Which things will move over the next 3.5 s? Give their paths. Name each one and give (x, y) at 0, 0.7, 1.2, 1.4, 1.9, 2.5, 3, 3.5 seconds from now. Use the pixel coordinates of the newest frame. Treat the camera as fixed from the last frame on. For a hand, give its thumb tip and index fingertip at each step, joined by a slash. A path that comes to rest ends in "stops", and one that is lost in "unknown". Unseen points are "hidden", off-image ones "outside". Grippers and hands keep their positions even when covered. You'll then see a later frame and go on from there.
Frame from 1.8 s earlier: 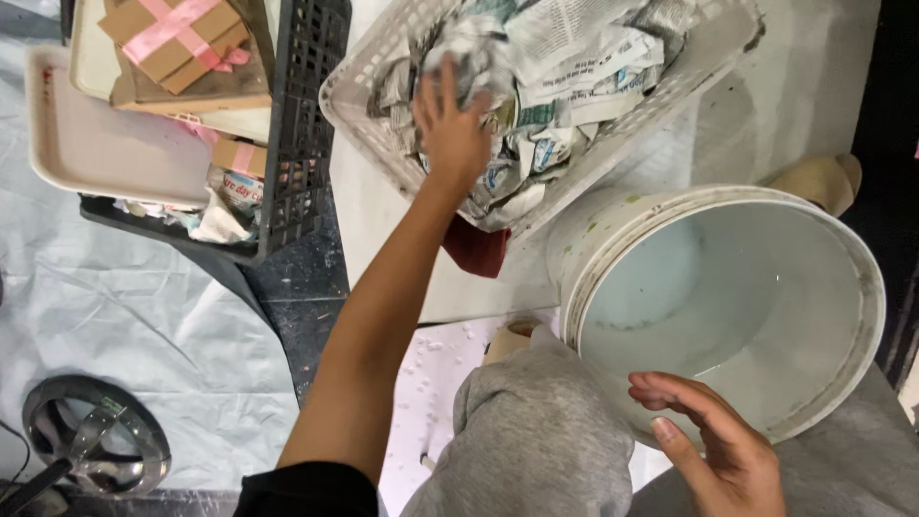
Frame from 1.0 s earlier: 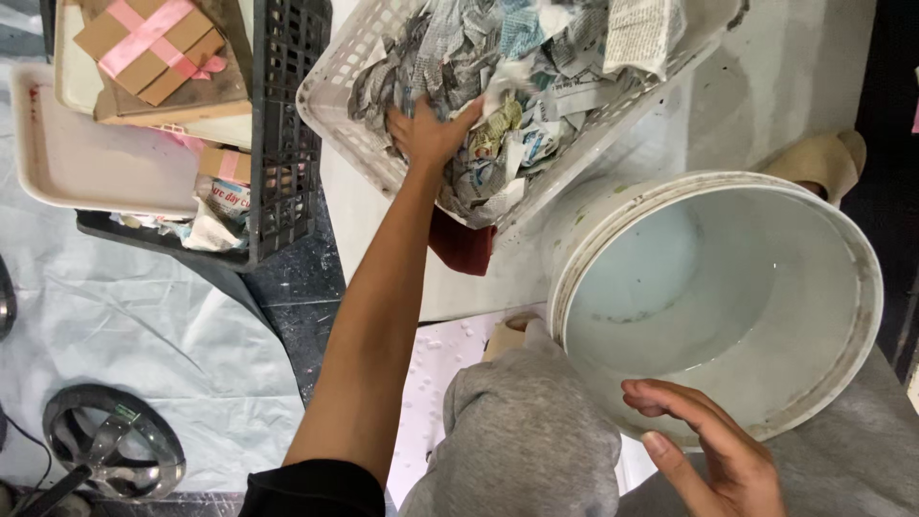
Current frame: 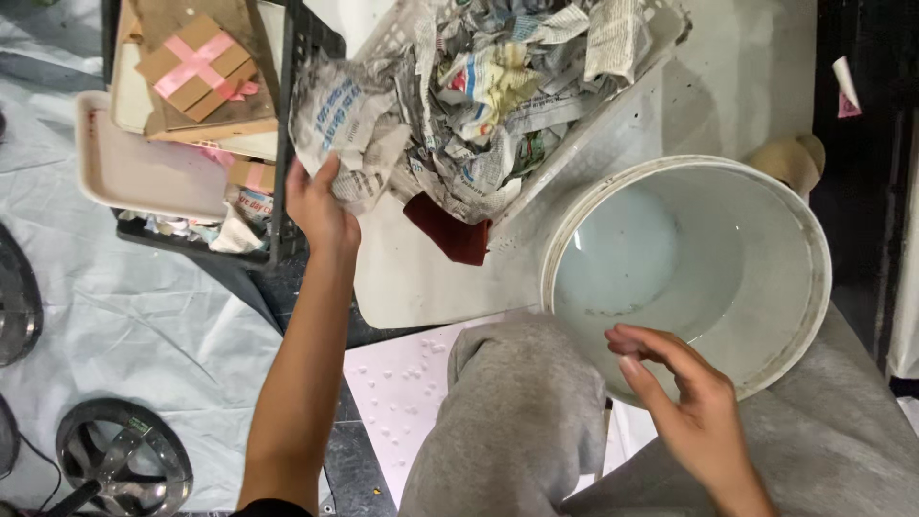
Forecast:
newspaper sheet with blue and red headlines: (352, 126) (518, 322) outside outside outside outside outside outside
left hand: (330, 154)/(308, 138) (394, 421)/(419, 350) outside outside outside outside outside outside
right hand: (626, 364)/(622, 329) (653, 503)/(654, 435) outside outside outside outside outside outside

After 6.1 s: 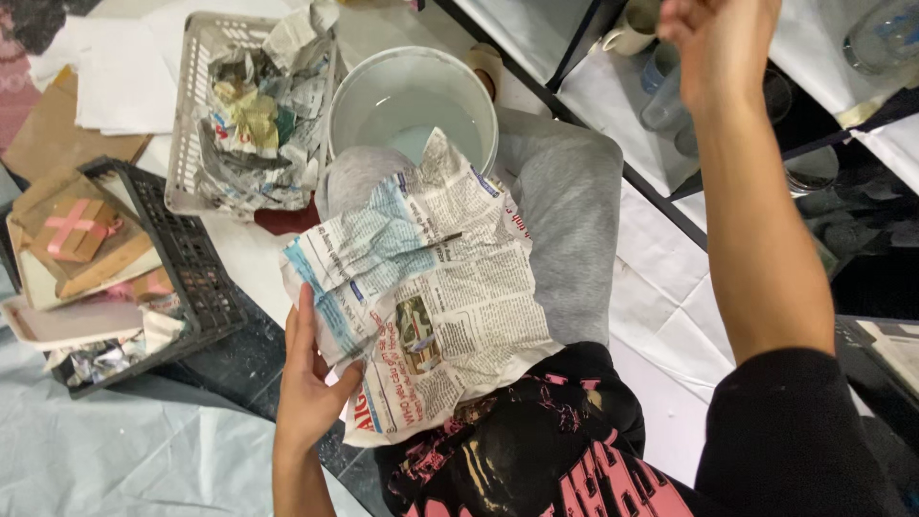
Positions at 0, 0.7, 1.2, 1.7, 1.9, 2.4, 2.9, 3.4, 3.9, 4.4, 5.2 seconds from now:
newspaper sheet with blue and red headlines: (424, 294) (414, 283) (412, 272) (410, 267) (418, 265) (435, 282) (410, 330) (428, 329) (424, 328) (420, 330) (405, 324)
small white cup: hidden (432, 299) (423, 316) (412, 324) (415, 323) (420, 325) hidden hidden hidden hidden hidden
left hand: (356, 370)/(304, 283) (353, 369)/(290, 290) (354, 366)/(305, 311) (393, 332)/(336, 305) (396, 324)/(347, 278) (395, 329)/(354, 284) (398, 333)/(325, 305) (394, 348)/(402, 320) (417, 334)/(391, 319) (382, 343)/(399, 323) (412, 370)/(392, 321)
right hand: outside (482, 306)/(478, 334) (462, 322)/(481, 347) (446, 345)/(443, 348) (451, 349)/(459, 344) (474, 274)/(471, 233) (448, 321)/(428, 319) (437, 335)/(422, 314) (430, 318)/(438, 297) (446, 332)/(436, 282) (462, 312)/(449, 300)

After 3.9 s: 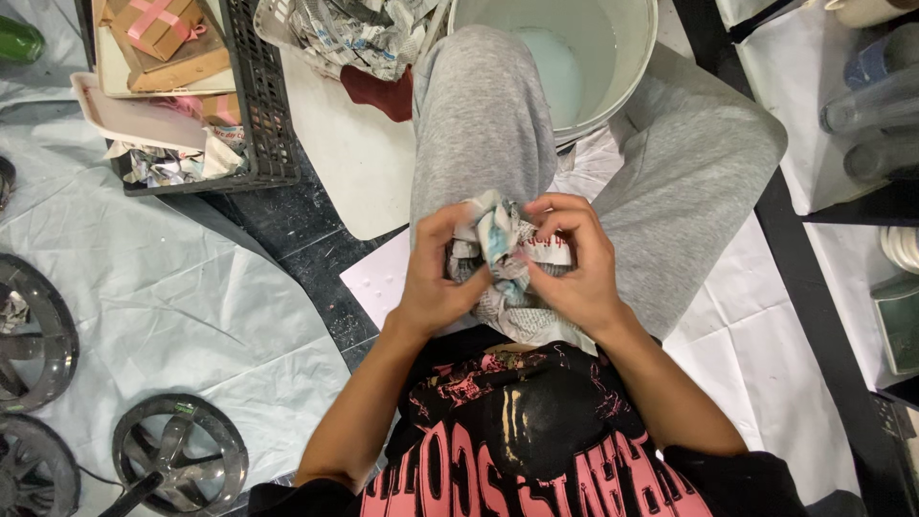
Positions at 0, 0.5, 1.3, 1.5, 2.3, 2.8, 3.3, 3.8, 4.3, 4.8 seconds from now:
newspaper sheet with blue and red headlines: (510, 263) (504, 263) (489, 250) (485, 250) (491, 247) (502, 249) (496, 290) (548, 315) (533, 314) (577, 322)
left hand: (501, 265)/(484, 240) (455, 259)/(487, 247) (482, 300)/(486, 243) (492, 307)/(487, 257) (489, 266)/(472, 238) (480, 259)/(491, 239) (456, 242)/(457, 277) (536, 297)/(534, 292) (520, 291)/(506, 320) (569, 356)/(546, 287)
right hand: (517, 255)/(537, 237) (530, 277)/(542, 221) (549, 263)/(539, 245) (549, 262)/(533, 243) (496, 292)/(499, 266) (497, 288)/(509, 272) (513, 272)/(502, 268) (576, 278)/(578, 301) (577, 297)/(551, 304) (639, 289)/(620, 316)

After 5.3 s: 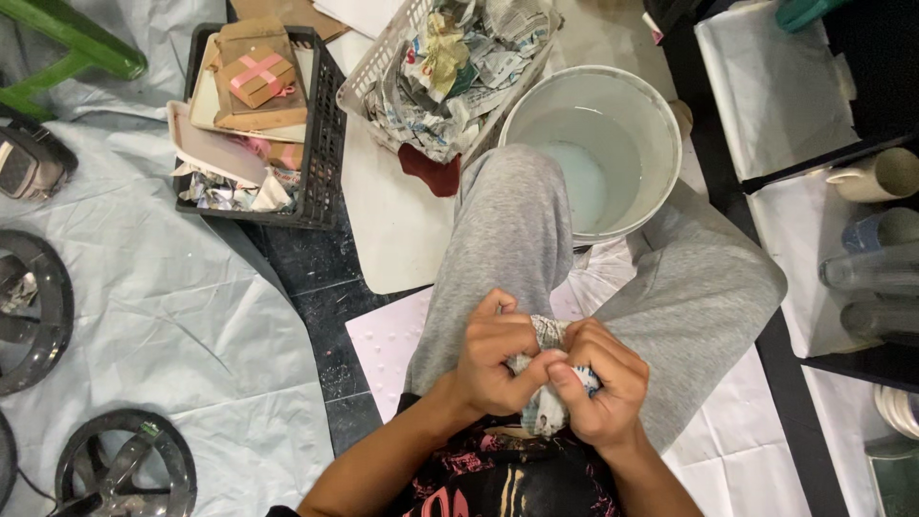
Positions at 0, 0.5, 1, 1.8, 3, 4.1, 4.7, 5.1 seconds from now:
newspaper sheet with blue and red headlines: (553, 376) (555, 307) (551, 294) (818, 133) outside hidden hidden hidden
left hand: (561, 359)/(529, 366) (521, 308)/(554, 258) (544, 372)/(542, 271) (816, 177)/(794, 77) outside (521, 116)/(518, 113) (442, 105)/(432, 96) (407, 77)/(403, 76)
right hand: (555, 362)/(573, 370) (533, 369)/(575, 345) (549, 346)/(566, 326) (772, 202)/(885, 155) outside (576, 173)/(531, 193) (533, 178)/(514, 196) (532, 163)/(508, 175)

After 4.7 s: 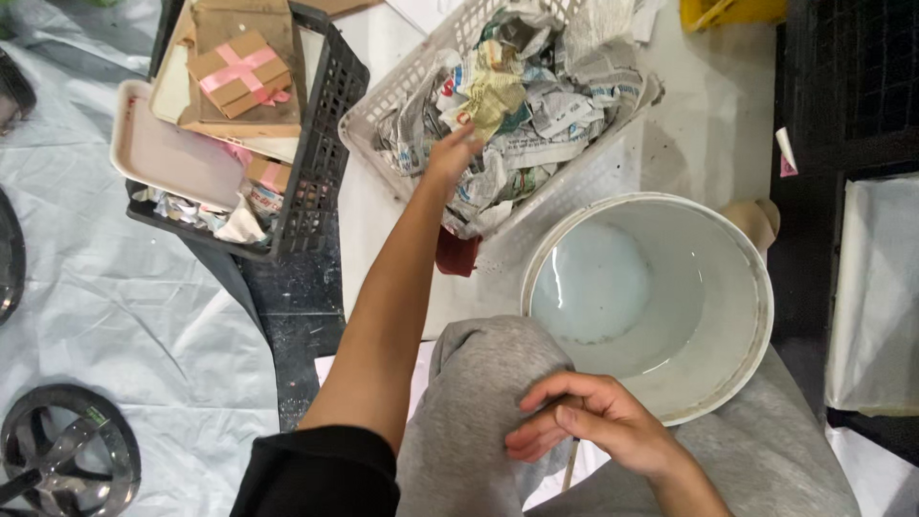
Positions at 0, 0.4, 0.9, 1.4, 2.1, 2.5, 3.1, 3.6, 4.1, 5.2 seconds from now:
yellow and green newspaper piece: (485, 93) (476, 94) outside outside outside outside outside outside outside outside
left hand: (481, 143)/(472, 123) (441, 119)/(437, 107) (464, 466)/(465, 380) outside outside outside outside (411, 511)/(441, 510) outside outside
right hand: (561, 412)/(529, 406) (567, 390)/(531, 368) outside/(580, 392) outside outside outside/(676, 493) outside (659, 514)/(702, 500) outside outside

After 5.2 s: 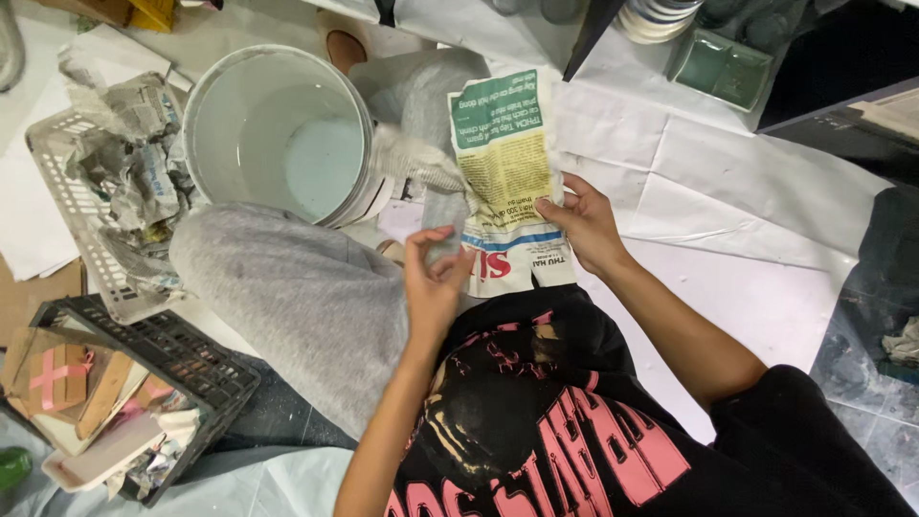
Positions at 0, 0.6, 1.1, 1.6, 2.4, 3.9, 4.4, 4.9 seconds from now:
yellow and green newspaper piece: (505, 184) (503, 195) (488, 202) (489, 203) (488, 215) stops
small ceramic bowl: hidden (692, 4) (692, 4) (692, 4) outside outside outside outside
left hand: (475, 252)/(447, 228) (452, 211)/(428, 151) (453, 222)/(453, 177) (461, 214)/(460, 196) stops
right hand: (541, 201)/(543, 173) (530, 221)/(559, 171) (483, 231)/(482, 184) (616, 82)/(597, 93) outside/(682, 7) (694, 3)/(682, 30) outside/(665, 12) outside

